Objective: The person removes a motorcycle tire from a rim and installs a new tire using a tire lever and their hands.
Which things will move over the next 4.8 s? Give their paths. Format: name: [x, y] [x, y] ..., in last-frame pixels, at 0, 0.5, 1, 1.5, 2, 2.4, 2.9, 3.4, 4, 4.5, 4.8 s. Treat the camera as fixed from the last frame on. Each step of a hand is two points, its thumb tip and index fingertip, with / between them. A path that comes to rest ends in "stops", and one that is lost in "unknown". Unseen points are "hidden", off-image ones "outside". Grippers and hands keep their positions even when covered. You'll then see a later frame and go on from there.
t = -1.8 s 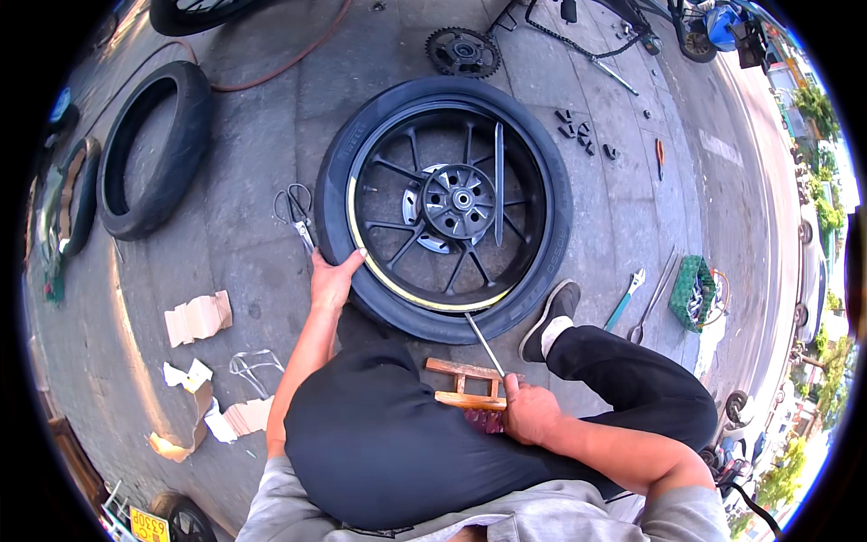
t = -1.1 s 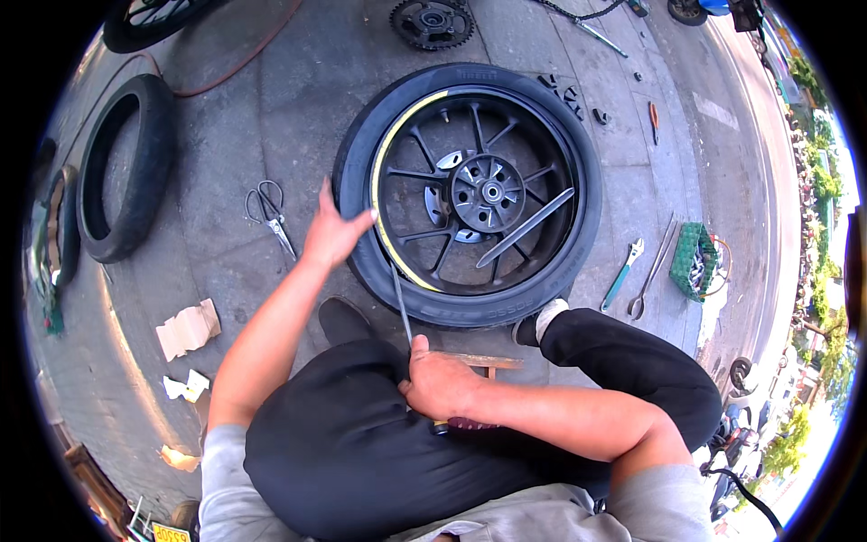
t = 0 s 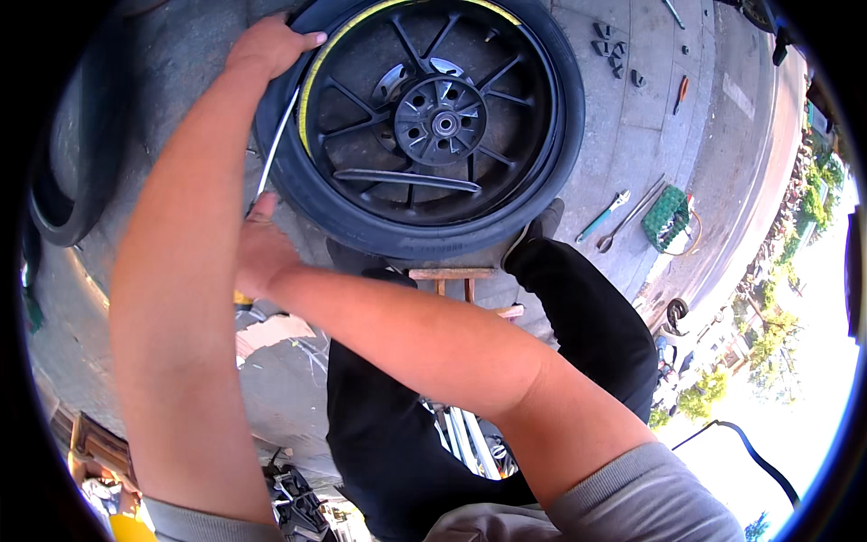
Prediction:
long yellow-handled screwdriver: [261, 192] [272, 196] [309, 366] [418, 143] [403, 205] [322, 292] [333, 300] [448, 169] [413, 192] [417, 192] [416, 210]
left hand: [321, 35]/[293, 14] [319, 36]/[270, 43] [323, 43]/[276, 42] [315, 45]/[265, 41] [322, 44]/[273, 38] [317, 54]/[270, 40] [285, 94]/[246, 92] [277, 101]/[240, 101] [284, 102]/[244, 103] [281, 101]/[242, 102] [276, 105]/[237, 104]
right hand: [231, 244]/[274, 197] [245, 243]/[294, 198] [324, 380]/[331, 343] [439, 146]/[433, 137] [420, 220]/[417, 208] [312, 331]/[330, 291] [328, 331]/[341, 296] [479, 167]/[462, 153] [443, 197]/[421, 181] [459, 186]/[424, 182] [448, 217]/[422, 205]

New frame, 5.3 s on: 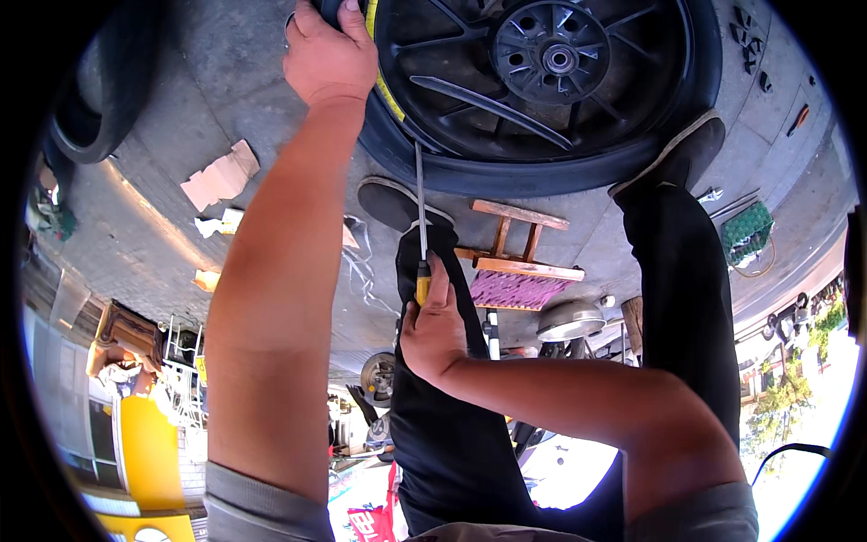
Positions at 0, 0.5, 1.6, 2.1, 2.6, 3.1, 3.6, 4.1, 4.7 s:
black motorcycle wheel with tire and yellow rim stripe: [536, 46] [536, 42] [532, 30] [521, 33] [518, 37] [516, 40] [543, 32] [556, 30] [545, 30]
long yellow-handled screwdriver: [423, 252] [514, 194] outside hidden [794, 76] [777, 71] hidden hidden hidden
left hand: [354, 0]/[302, 0] [356, 7]/outside outside/[315, 10] outside/[299, 12] outside/[290, 13] outside/[287, 15] outside outside outside
right hand: [416, 303]/[441, 251] [550, 235]/[530, 176] outside [739, 5]/outside [815, 129]/[799, 89] [795, 130]/[781, 100] unknown

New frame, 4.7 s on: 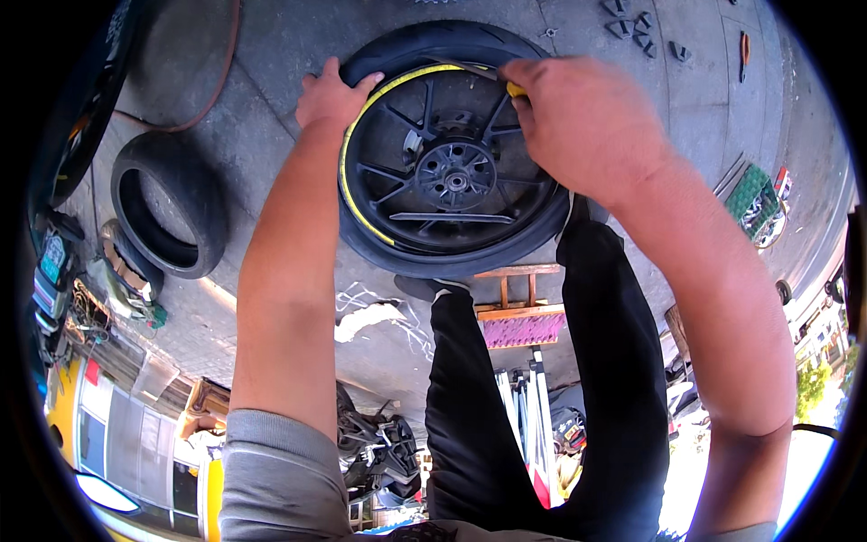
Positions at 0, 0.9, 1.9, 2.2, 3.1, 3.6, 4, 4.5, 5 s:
black motorcycle wheel with tire and yellow rim stripe: [451, 156] [457, 156] [450, 155] [456, 150] [457, 154] [457, 159] [452, 159] [457, 158] [467, 179]
long yellow-handled screwdriver: [499, 79] [585, 123] [531, 193] [467, 216] [435, 291] [476, 304] [499, 224] [508, 224] [476, 251]
left hand: [381, 77]/[331, 61] [380, 79]/[333, 60] [360, 226]/[337, 228] [379, 238]/[363, 237] [383, 240]/[362, 240] [387, 233]/[360, 234] [385, 229]/[357, 229] [378, 231]/[364, 230] [343, 211]/[327, 207]
right hand: [548, 103]/[521, 78] [611, 154]/[606, 129] [572, 202]/[574, 174] [485, 210]/[487, 193] [442, 335]/[451, 304] [492, 327]/[482, 297] [527, 248]/[513, 216] [528, 253]/[527, 221] [475, 274]/[489, 257]

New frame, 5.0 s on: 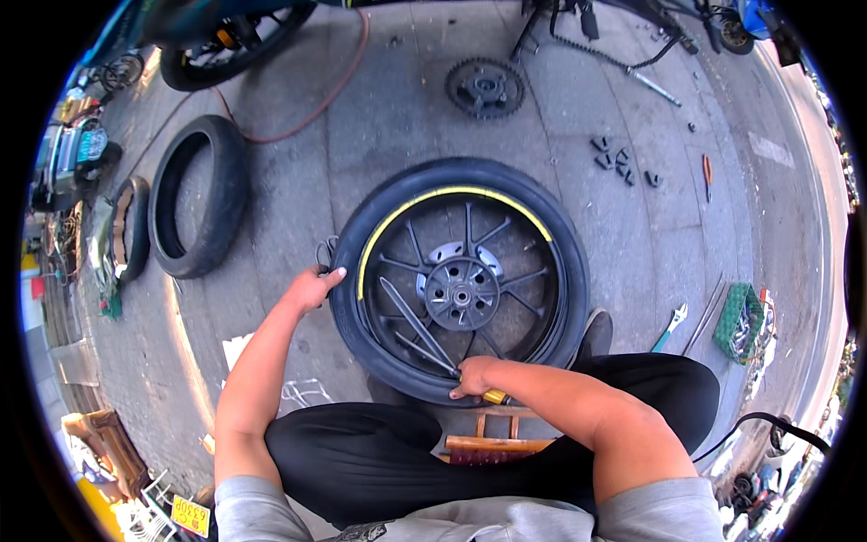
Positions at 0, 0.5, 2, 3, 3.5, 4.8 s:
black motorcycle wheel with tire and yellow rim stripe: [461, 282] [447, 314] [429, 323] [443, 283] [440, 285] [453, 281]
long yellow-handled screwdriver: [454, 371] hidden [491, 279] [420, 190] [377, 207] [529, 182]
right hand: [448, 395]/[466, 383] [502, 351]/[495, 334] [501, 306]/[514, 256] [442, 193]/[436, 182] [391, 197]/[391, 189] [554, 187]/[548, 171]

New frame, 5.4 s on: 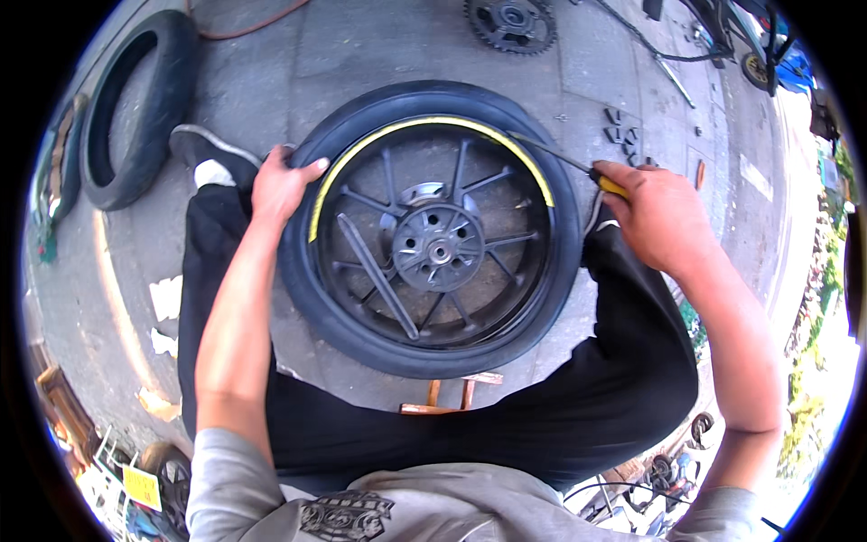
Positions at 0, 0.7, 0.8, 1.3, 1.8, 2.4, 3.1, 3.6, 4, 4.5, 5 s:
black motorcycle wheel with tire and yellow rim stripe: [432, 233] [439, 214] [429, 215] [435, 196] [441, 197] [433, 199] [428, 201] stops
long yellow-handled screwdriver: [585, 169] [482, 260] [467, 268] [469, 328] [448, 332] [421, 236] [427, 230] [410, 250] [341, 276] [284, 318] [279, 337]
left hand: [324, 160]/[293, 150] [303, 215]/[287, 221] [306, 218]/[286, 230] [311, 175]/[279, 180] [319, 177]/[306, 182] [312, 200]/[290, 199] [317, 200]/[288, 200] [315, 202]/[287, 202] [317, 203]/[290, 199] [313, 200]/[283, 191] [314, 193]/[280, 187]
right hand: [617, 194]/[610, 168] [503, 267]/[509, 251] [490, 278]/[498, 257] [491, 350]/[503, 324] [468, 363]/[489, 328] [451, 241]/[454, 229] [453, 239]/[441, 222] [438, 267]/[431, 246] [352, 272]/[349, 278] [262, 340]/[273, 328] [248, 364]/[269, 344]

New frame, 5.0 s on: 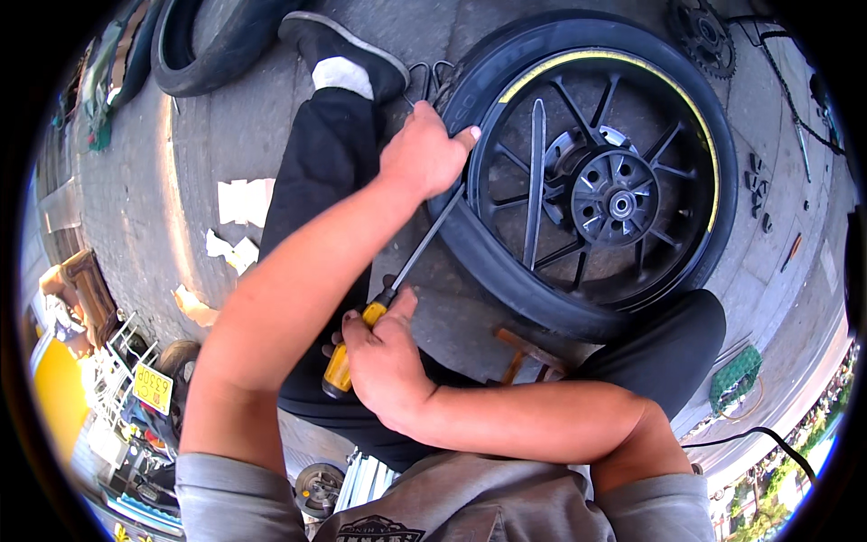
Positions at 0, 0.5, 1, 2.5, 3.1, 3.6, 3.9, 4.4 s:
long yellow-handled screwdriver: [392, 289] [517, 310] [597, 233] [439, 337] [417, 338] [526, 342] [662, 203] [630, 100]
left hand: [468, 129]/[421, 110] [470, 116]/[426, 81] [467, 118]/[424, 83] [483, 120]/[442, 81] [483, 121]/[442, 82] [485, 117]/[440, 80] [472, 110]/[435, 80] [482, 87]/[442, 78]
right hand: [344, 315]/[374, 293] [518, 353]/[534, 318] [624, 246]/[609, 223] [404, 364]/[450, 322] [374, 360]/[433, 324] [516, 372]/[525, 339] [672, 298]/[678, 214] [682, 156]/[665, 103]

